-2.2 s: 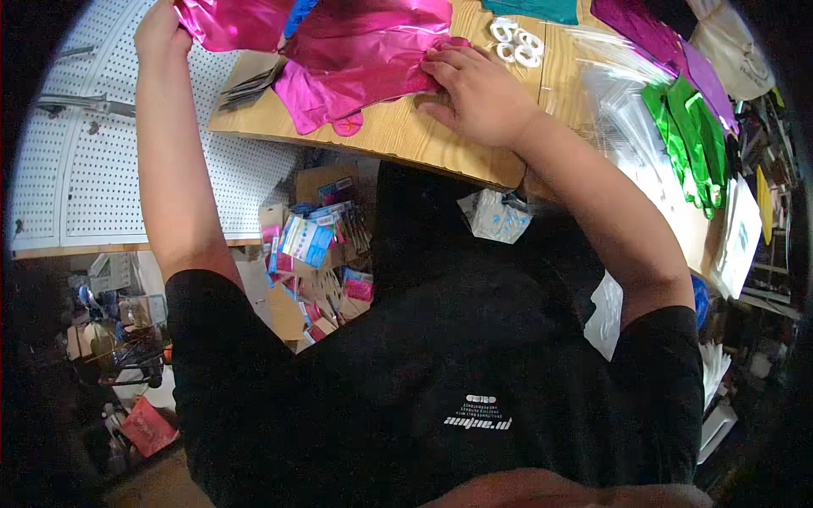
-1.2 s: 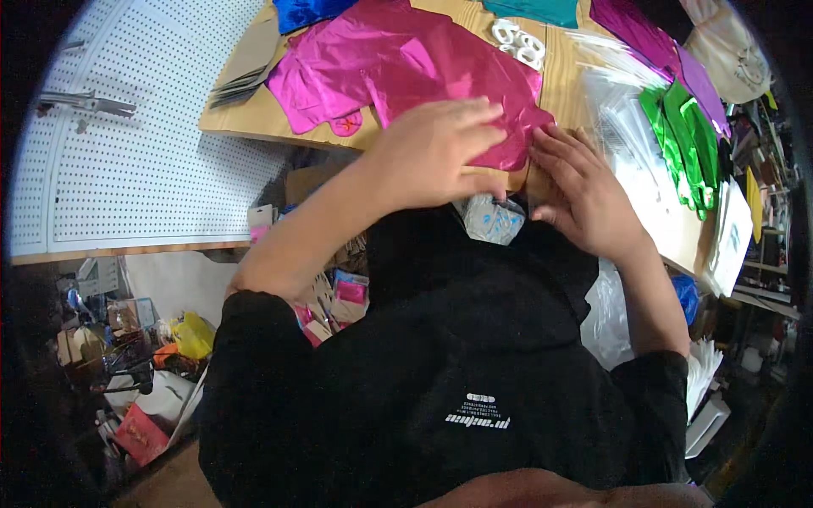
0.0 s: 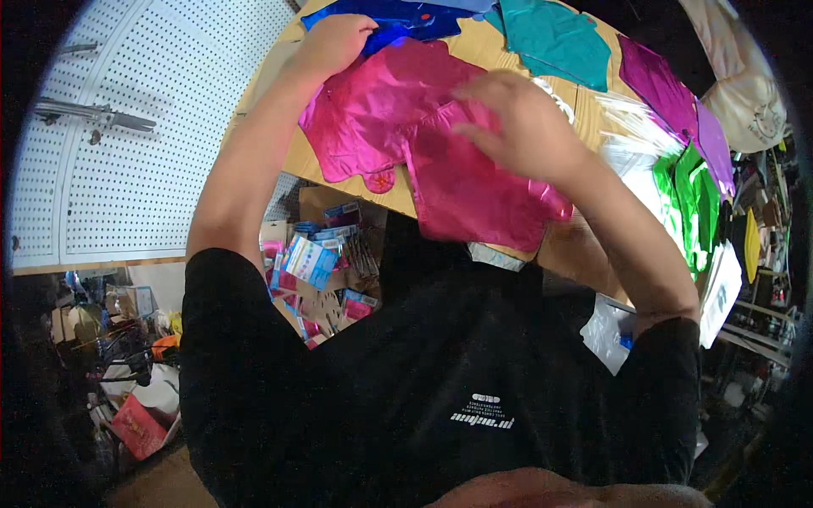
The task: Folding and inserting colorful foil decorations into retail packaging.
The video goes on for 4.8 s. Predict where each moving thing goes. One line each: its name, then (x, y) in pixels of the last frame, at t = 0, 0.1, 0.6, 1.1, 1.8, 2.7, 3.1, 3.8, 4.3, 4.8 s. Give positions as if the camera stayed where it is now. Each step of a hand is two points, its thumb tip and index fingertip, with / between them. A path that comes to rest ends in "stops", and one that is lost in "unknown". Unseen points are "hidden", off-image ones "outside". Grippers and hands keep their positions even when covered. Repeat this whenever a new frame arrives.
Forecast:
dark blue star foil balloon: (387, 22) (392, 20) (389, 22) (375, 27) (387, 26) (353, 25) (284, 3) (419, 67) (488, 158) (483, 178)
left hand: (371, 30)/(375, 22) (372, 27)/(373, 14) (371, 27)/(368, 22) (366, 28)/(358, 29) (385, 20)/(379, 20) outside outside (411, 135)/(419, 116) (501, 248)/(506, 225) (489, 212)/(492, 181)
right hand: (467, 128)/(465, 93) (444, 86)/(445, 55) (421, 45)/(423, 25) (402, 53)/(407, 36) (406, 55)/(411, 40) (407, 54)/(412, 31) (408, 53)/(414, 31) outside/(486, 33) (550, 190)/(578, 134) (547, 211)/(563, 155)

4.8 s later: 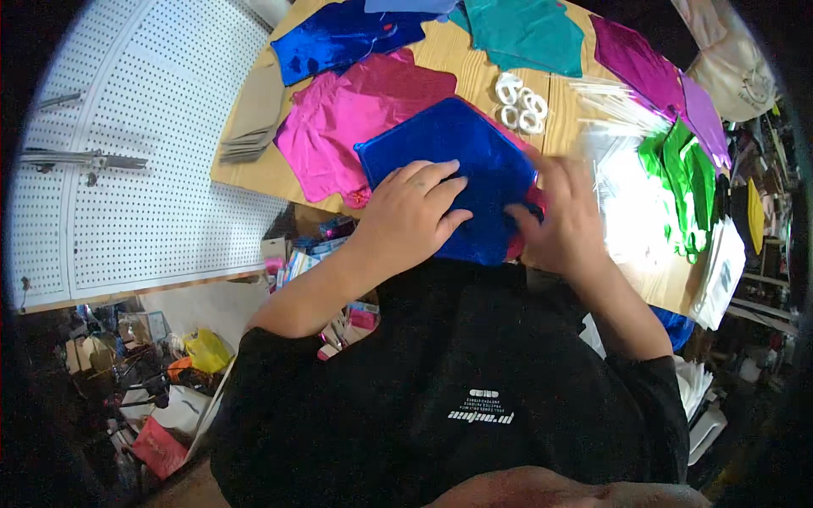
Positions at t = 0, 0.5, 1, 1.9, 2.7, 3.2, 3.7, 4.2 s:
dark blue star foil balloon: (457, 180) (467, 255) stops
pale blue star foil balloon: (409, 5) (409, 5) outside outside outside (379, 66) (459, 163) (456, 173)
left hand: (464, 215)/(463, 184) (445, 1)/outside (438, 0)/outside outside outside (407, 119)/(417, 101) (461, 237)/(460, 192) (446, 207)/(443, 177)
right hand: (525, 207)/(533, 149) (516, 215)/(520, 177) (513, 98)/(515, 70) (452, 30)/(455, 11) (445, 25)/outside (488, 1)/(465, 35) (523, 181)/(530, 143) (526, 196)/(538, 152)

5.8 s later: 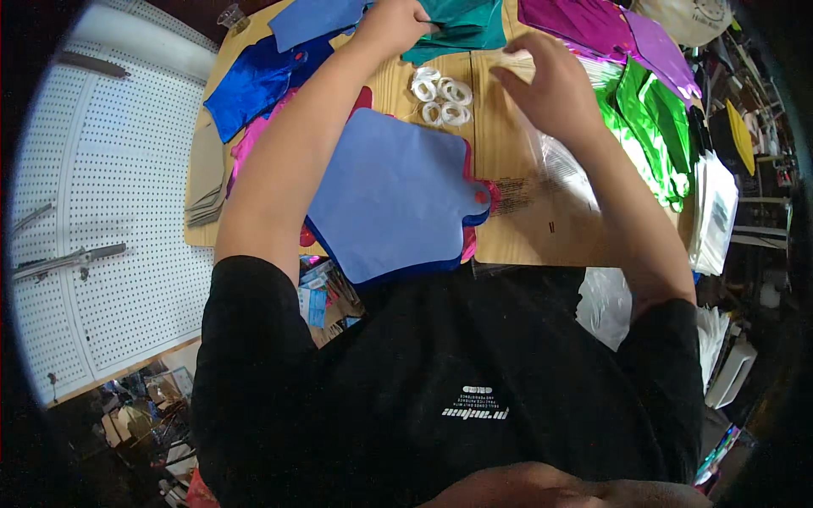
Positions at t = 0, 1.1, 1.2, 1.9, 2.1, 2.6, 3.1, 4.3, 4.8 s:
teal star foil balloon: (457, 23) (456, 18) (458, 18) (441, 17) (418, 18) (395, 26) (355, 42) (399, 196) (390, 197)
left hand: (431, 28)/(423, 26) (440, 36)/(432, 31) (442, 33)/(434, 28) (420, 8)/(423, 6) outside outside (233, 8)/outside (346, 250)/(366, 250) (296, 224)/(314, 199)
right hand: (500, 67)/(516, 45) (481, 44)/(488, 29) (481, 44)/(488, 28) (460, 47)/(479, 36) (459, 47)/(475, 42) (469, 42)/(482, 42) (456, 12)/(465, 6) (480, 229)/(469, 199) (474, 237)/(464, 198)

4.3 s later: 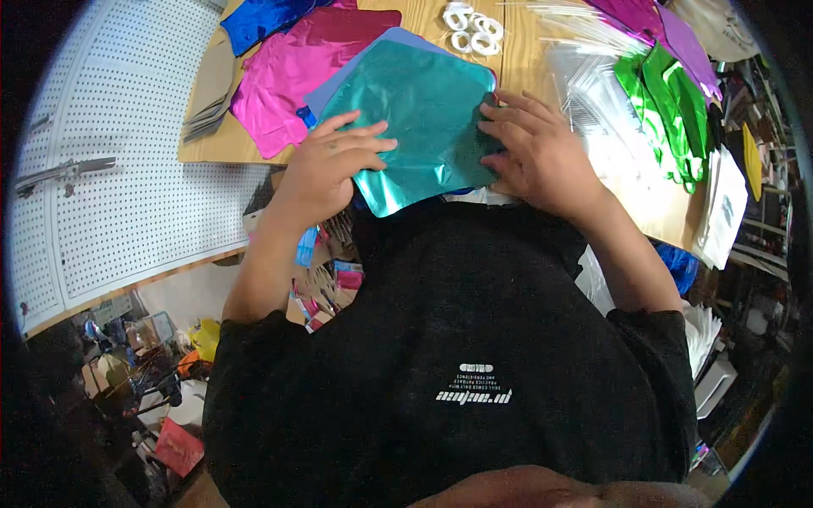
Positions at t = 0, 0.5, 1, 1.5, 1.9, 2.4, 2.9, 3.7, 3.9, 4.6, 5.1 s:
magenta star foil balloon: (629, 13) (629, 13) (629, 13) (636, 12) (629, 10) outside (567, 5) (419, 97) (412, 103) (640, 118) (640, 118)
light purple star foil balloon: (687, 51) (687, 51) (687, 51) (687, 51) (687, 51) (687, 51) (687, 51) (687, 51) (687, 51) (687, 51) (696, 68)
left hand: (352, 162)/(374, 164) (301, 131)/(326, 107) outside (596, 2)/(600, 2) outside outside unknown
right hand: (497, 160)/(490, 125) (490, 167)/(485, 125) (545, 145)/(559, 94) (629, 127)/(644, 99) (633, 44)/(643, 31) (615, 17)/(625, 28) (624, 11)/(635, 12) (494, 99)/(503, 78) (491, 113)/(500, 95) (613, 179)/(630, 175) (690, 200)/(703, 203)

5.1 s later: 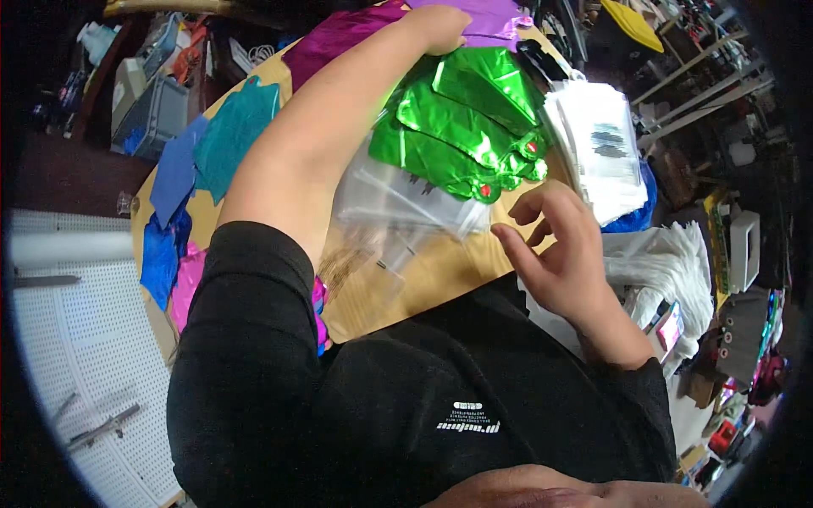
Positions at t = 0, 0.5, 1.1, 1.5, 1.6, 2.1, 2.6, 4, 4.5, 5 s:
light purple star foil balloon: (483, 20) (484, 23) (473, 13) (464, 6) (475, 5) (476, 6) (461, 4) (268, 220) (261, 301) (278, 299)
left hand: (464, 33)/(461, 27) (465, 15)/(468, 15) outside outside outside outside outside (230, 286)/(215, 272) (239, 376)/(233, 372) (255, 366)/(260, 357)
right hand: (506, 226)/(526, 215) (530, 114)/(544, 97) (474, 41)/(483, 26) (474, 44)/(486, 29) (473, 43)/(489, 27) outside (508, 13)/(520, 17) (263, 185)/(249, 172) (256, 280)/(238, 257) (307, 290)/(290, 263)

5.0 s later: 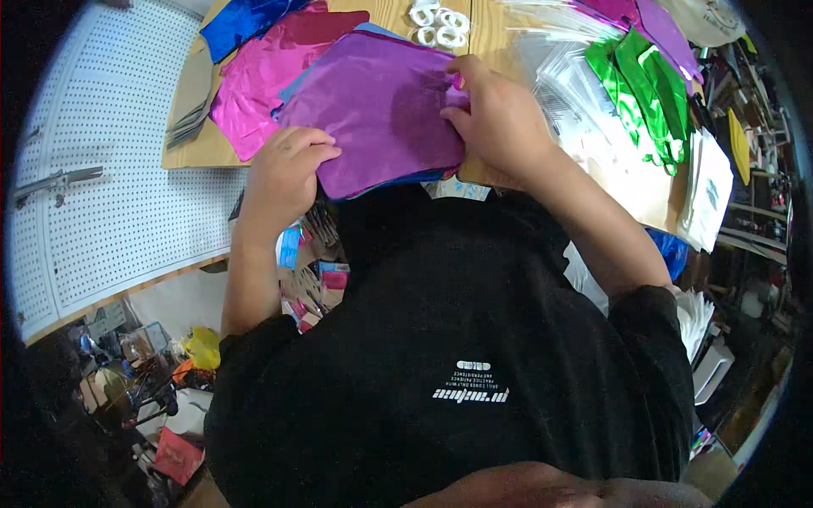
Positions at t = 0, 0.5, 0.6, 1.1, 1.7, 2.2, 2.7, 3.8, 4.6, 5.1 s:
light purple star foil balloon: (375, 112) (384, 139) (384, 139) (384, 139) (384, 139) (384, 139) (384, 139) (384, 139) (384, 139) (483, 97)
green star foil balloon: (645, 91) (645, 91) (645, 91) (659, 106) (657, 104) (638, 75) hidden (382, 128) (367, 113) (388, 112)
left hand: (313, 160)/(330, 151) (536, 49)/(559, 49) (598, 69)/(622, 70) (637, 99)/(635, 97) (659, 96)/(656, 84) outside unknown
right hand: (453, 109)/(458, 73) (552, 147)/(577, 130) (583, 156)/(607, 146) (647, 169)/(658, 170) (658, 151)/(672, 147) (647, 141)/(667, 135) (683, 142)/(680, 131) (451, 105)/(449, 60) (462, 81)/(485, 46) (503, 112)/(527, 92)

